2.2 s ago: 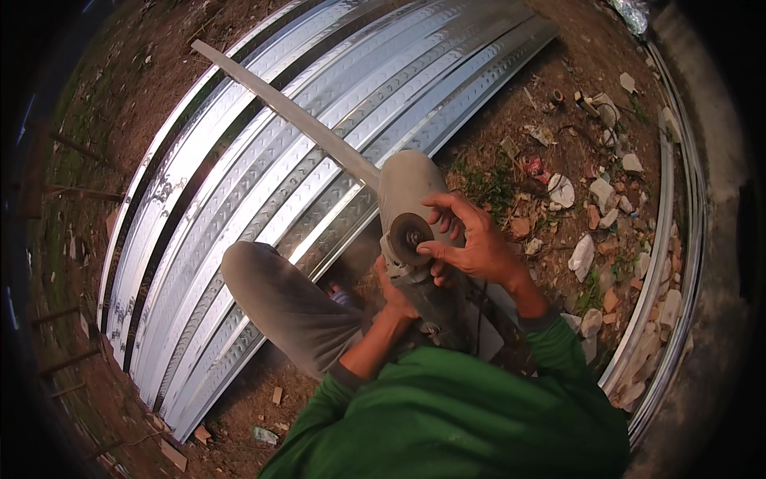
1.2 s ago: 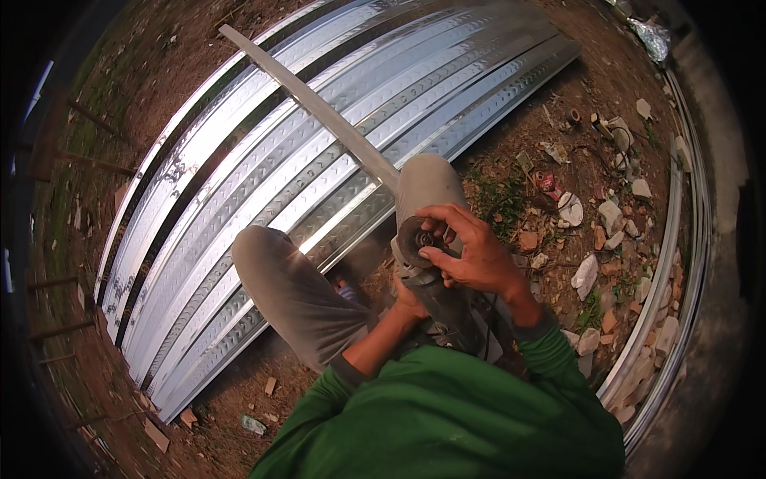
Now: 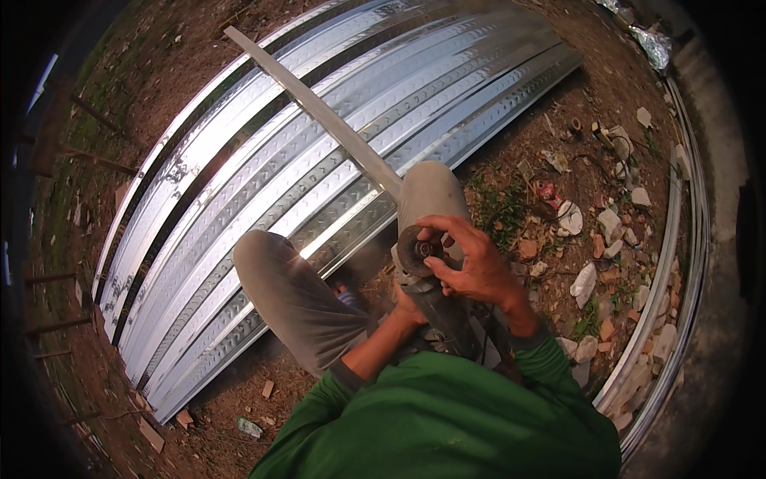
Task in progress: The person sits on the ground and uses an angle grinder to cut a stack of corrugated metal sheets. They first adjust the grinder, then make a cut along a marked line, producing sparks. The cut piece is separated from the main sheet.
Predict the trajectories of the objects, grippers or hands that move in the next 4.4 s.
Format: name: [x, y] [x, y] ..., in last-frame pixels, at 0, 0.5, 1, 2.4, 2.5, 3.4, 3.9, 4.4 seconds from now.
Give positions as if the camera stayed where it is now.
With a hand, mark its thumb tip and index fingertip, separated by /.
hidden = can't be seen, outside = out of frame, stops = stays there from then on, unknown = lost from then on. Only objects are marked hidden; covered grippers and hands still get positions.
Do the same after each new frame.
angle grinder: [442, 308] [441, 308] [441, 308] [438, 309] [438, 310] [424, 285] [294, 215] [311, 200]
small worn cutting disc: [420, 249] [418, 250] [418, 251] [415, 256] [413, 256] [515, 172] stops
small metal lock nut: [425, 248] [425, 250] [424, 249] [457, 241] hidden hidden hidden hidden
left hand: [402, 252]/[439, 246] [401, 255]/[440, 251] [402, 254]/[442, 257] [410, 256]/[443, 263] [413, 255]/[445, 260] [390, 242]/[408, 234] [252, 196]/[263, 180] [261, 177]/[292, 165]
right hand: [434, 262]/[422, 223] [438, 262]/[423, 225] [447, 262]/[427, 225] [462, 233]/[451, 221] [441, 246]/[435, 242] [475, 249]/[479, 234] [366, 179]/[368, 187] [336, 208]/[336, 210]

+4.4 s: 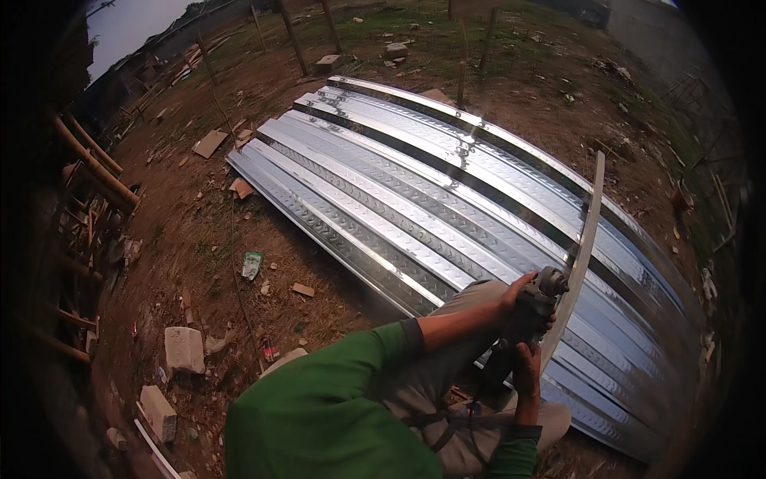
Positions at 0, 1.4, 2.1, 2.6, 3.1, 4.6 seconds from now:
angle grinder: [524, 321] [508, 323] [503, 320] [515, 328] stops
left hand: [535, 272]/[552, 299] [527, 276]/[533, 296] [532, 278]/[538, 300] [530, 283]/[533, 302] [533, 285]/[537, 305] [536, 281]/[548, 299]
right hand: [522, 343]/[515, 341] [510, 332]/[491, 331] [495, 320]/[481, 324] [513, 335]/[493, 340] [510, 334]/[493, 338] [495, 347]/[514, 333]

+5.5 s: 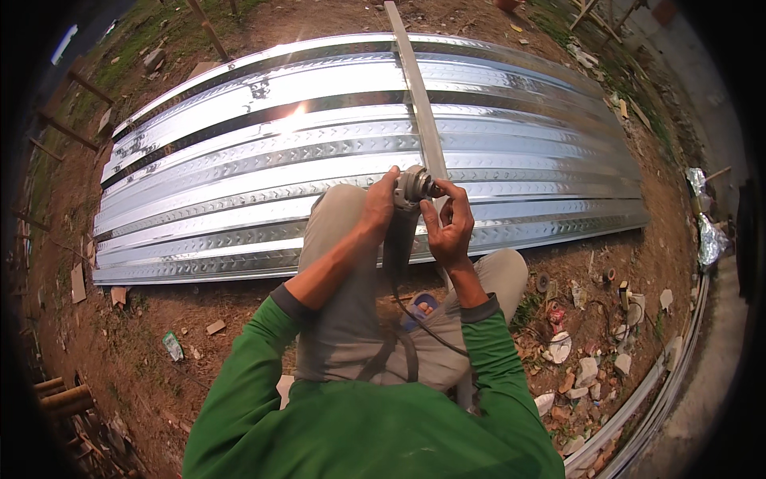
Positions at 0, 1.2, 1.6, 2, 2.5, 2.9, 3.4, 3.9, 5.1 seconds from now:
small metal lock nut: [433, 189] [441, 186] [437, 187] [435, 187] [438, 189] [439, 188] [456, 186] [454, 186] [437, 189]
right hand: [423, 203]/[439, 181] [436, 196]/[439, 178] [430, 196]/[435, 178] [432, 198]/[436, 180] [434, 201]/[438, 180] [432, 201]/[438, 180] [451, 199]/[457, 177] [449, 198]/[456, 178] [434, 201]/[439, 182]

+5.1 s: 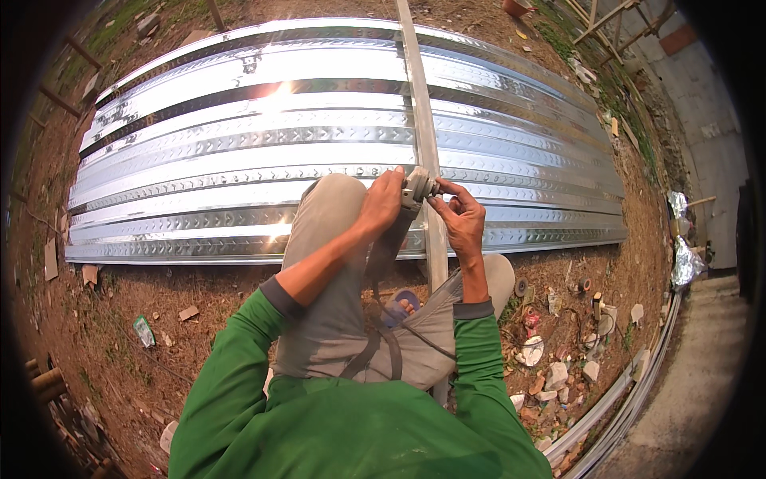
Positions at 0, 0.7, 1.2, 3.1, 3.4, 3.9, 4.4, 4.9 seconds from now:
angle grinder: [396, 225] [396, 225] [393, 227] [380, 233] [379, 224] [376, 226] [376, 229] [380, 233]
left hand: [398, 168]/[400, 183] [397, 169]/[401, 185] [398, 171]/[403, 188] [404, 183]/[397, 186] [397, 179]/[390, 179] [396, 179]/[391, 181] [399, 180]/[391, 184] [402, 182]/[390, 188]
right hand: [430, 201]/[437, 182] [430, 200]/[436, 183] [432, 195]/[431, 192] [410, 202]/[411, 189] [430, 202]/[424, 179] [421, 187]/[414, 183] [409, 190]/[406, 184] [408, 192]/[408, 188]

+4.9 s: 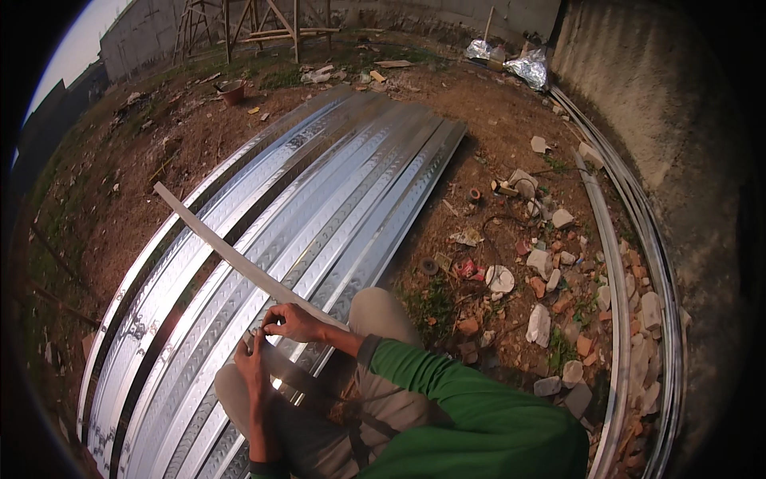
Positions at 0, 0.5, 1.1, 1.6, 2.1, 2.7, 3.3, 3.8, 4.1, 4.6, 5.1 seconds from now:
left hand: [256, 331]/[258, 339] [257, 332]/[259, 343] [263, 332]/[263, 340] [263, 332]/[263, 341] [268, 333]/[264, 336] [269, 333]/[266, 343] [270, 332]/[262, 342] [269, 332]/[263, 341] [270, 333]/[263, 340] [269, 334]/[265, 341] [276, 331]/[268, 336]

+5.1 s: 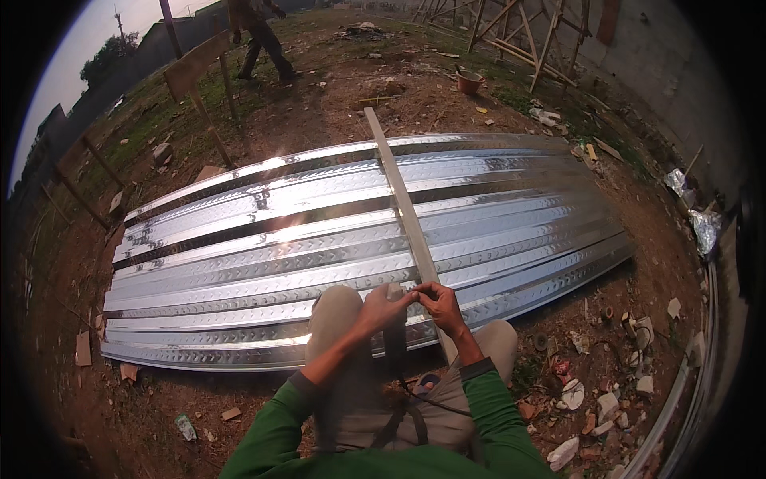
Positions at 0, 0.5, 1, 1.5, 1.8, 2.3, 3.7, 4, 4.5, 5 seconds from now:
large black cutting disc: hidden hidden hidden hidden hidden [413, 138] [370, 278] [368, 279] [362, 278] [361, 279]
left hand: [412, 296]/[397, 294] [413, 296]/[398, 292] [413, 295]/[398, 292] [414, 295]/[396, 291] [415, 294]/[401, 291] [383, 273]/[395, 277] [349, 262]/[385, 261] [356, 267]/[384, 260] stops
right hand: [414, 294]/[412, 292] [415, 293]/[414, 292] [415, 292]/[414, 291] [416, 293]/[414, 291] [416, 293]/[414, 291] [449, 196]/[439, 208] [391, 268]/[387, 260] [383, 272]/[382, 265] [380, 272]/[383, 272] [379, 273]/[386, 277]

